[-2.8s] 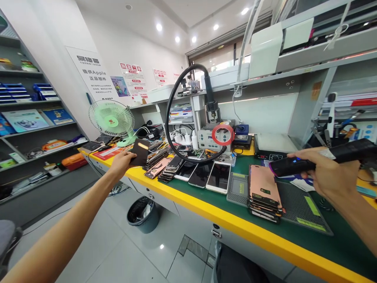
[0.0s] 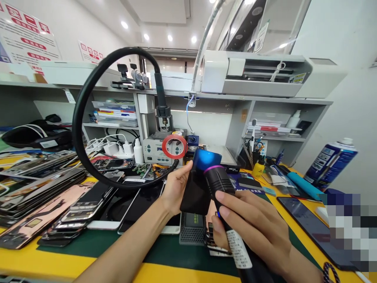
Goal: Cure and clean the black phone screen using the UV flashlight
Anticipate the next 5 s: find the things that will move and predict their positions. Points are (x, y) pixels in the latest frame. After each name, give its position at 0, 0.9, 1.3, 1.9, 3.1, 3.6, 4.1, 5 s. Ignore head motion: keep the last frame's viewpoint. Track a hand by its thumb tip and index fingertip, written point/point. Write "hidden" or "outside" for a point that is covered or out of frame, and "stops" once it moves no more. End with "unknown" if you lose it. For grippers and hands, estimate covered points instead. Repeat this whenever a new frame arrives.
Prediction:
black phone screen with copper backing: (200, 182) (196, 178) (195, 177) (195, 176) (189, 181) (194, 189) (195, 194) (194, 214)
black UV flashlight: (234, 232) (227, 236) (222, 249) (224, 245) (228, 246) (257, 223) (236, 214) (241, 217)
left hand: (193, 162)/(209, 163) (187, 158)/(210, 164) (185, 159)/(209, 164) (184, 158)/(205, 161) (181, 157)/(202, 160) (187, 168)/(209, 162) (190, 178)/(212, 166) (200, 200)/(212, 179)
right hand: (221, 212)/(221, 212) (214, 222)/(215, 225) (216, 242)/(213, 243) (217, 238)/(217, 238) (217, 231)/(218, 235) (235, 188)/(228, 191) (221, 191)/(213, 189) (219, 197)/(218, 202)

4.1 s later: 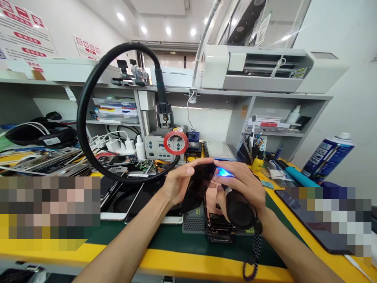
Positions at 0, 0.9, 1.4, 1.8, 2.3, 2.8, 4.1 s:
black phone screen with copper backing: (197, 186) (196, 204) (198, 204) (198, 204) (200, 203) (206, 197) (206, 194)
black UV flashlight: (236, 204) (240, 206) (240, 207) (237, 207) (237, 204) (239, 202) (244, 211)
left hand: (192, 171)/(213, 160) (202, 191)/(213, 172) (206, 196)/(211, 172) (207, 190)/(211, 173) (207, 192)/(216, 172) (214, 201)/(214, 166) (220, 208)/(206, 173)
right hand: (222, 183)/(214, 182) (220, 188)/(219, 193) (220, 188)/(218, 192) (220, 191)/(218, 193) (218, 193)/(219, 191) (220, 192)/(221, 191) (221, 191)/(224, 195)

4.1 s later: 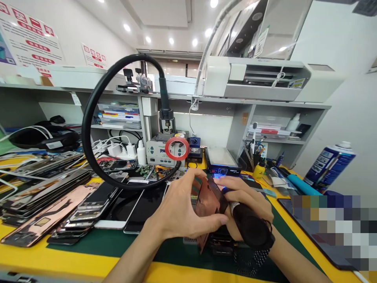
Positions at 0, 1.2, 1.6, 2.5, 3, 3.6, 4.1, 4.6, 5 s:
black phone screen with copper backing: (209, 203) (209, 210) (188, 197) (188, 186) (187, 186) (189, 180) (198, 191) (211, 183) (214, 173)
black UV flashlight: (248, 222) (246, 222) (333, 222) hidden hidden (304, 262) (257, 192) (254, 178) (252, 167)
left hand: (223, 218)/(209, 181) (215, 235)/(200, 185) (176, 188)/(200, 181) (174, 177)/(200, 175) (173, 175)/(201, 175) (174, 170)/(202, 173) (186, 175)/(207, 176) (203, 183)/(197, 160) (208, 200)/(216, 198)
right hand: (224, 200)/(227, 204) (224, 204)/(226, 205) (290, 189)/(284, 190) unknown

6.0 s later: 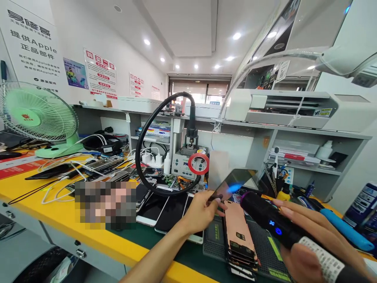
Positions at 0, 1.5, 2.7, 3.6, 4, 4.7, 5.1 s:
black phone screen with copper backing: (231, 186) (223, 177) (220, 176) (221, 174) (220, 173) (220, 176) (229, 185)
black UV flashlight: (300, 242) (276, 247) (268, 251) (267, 251) (267, 254) (297, 241) (277, 198)
left hand: (225, 197)/(228, 201) (225, 200)/(226, 199) (223, 197)/(207, 170) (223, 194)/(217, 182) (223, 194)/(216, 182) (222, 195)/(217, 183) (228, 202)/(223, 193)
right hand: (272, 233)/(273, 208) (243, 214)/(255, 203) (240, 223)/(250, 214) (239, 223)/(250, 215) (240, 226)/(249, 218) (261, 210)/(272, 200) (258, 190)/(258, 177)

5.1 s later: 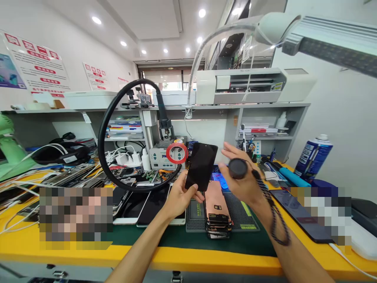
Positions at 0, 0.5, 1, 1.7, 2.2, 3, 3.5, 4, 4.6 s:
black phone screen with copper backing: (201, 167) (202, 171) (204, 175) (197, 177) (200, 183) (207, 185) (207, 185) (204, 179) (202, 178)
black UV flashlight: (237, 169) (227, 173) (233, 171) (231, 178) (236, 182) (236, 183) (236, 183) (237, 181) (233, 183)
left hand: (200, 183)/(198, 175) (193, 174)/(204, 178) (191, 175)/(213, 189) (186, 174)/(208, 184) (193, 190)/(208, 190) (203, 206)/(208, 179) (207, 206)/(205, 176) (205, 202)/(200, 175) (202, 192)/(194, 170)
right hand: (223, 166)/(221, 154) (220, 172)/(214, 159) (216, 166)/(217, 157) (214, 172)/(212, 166) (217, 176)/(218, 176) (218, 178)/(218, 178) (215, 180)/(217, 177) (217, 176)/(214, 170) (216, 174)/(215, 169)

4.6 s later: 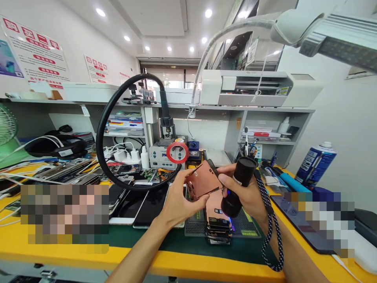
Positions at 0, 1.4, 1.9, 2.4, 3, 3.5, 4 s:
black phone screen with copper backing: (204, 180) (215, 176) (213, 171) (213, 172) (212, 171) (212, 171) (195, 163)
black UV flashlight: (237, 187) (253, 174) (256, 176) (255, 176) (255, 175) (255, 175) (285, 187)
left hand: (204, 195)/(196, 171) (205, 199)/(193, 173) (205, 196)/(189, 170) (205, 196)/(189, 169) (202, 196)/(187, 169) (202, 196)/(187, 169) (182, 177)/(198, 173)
right hand: (220, 177)/(219, 172) (239, 160)/(242, 160) (240, 165)/(240, 159) (238, 165)/(238, 158) (238, 164)/(240, 159) (238, 164)/(240, 160) (279, 172)/(260, 177)

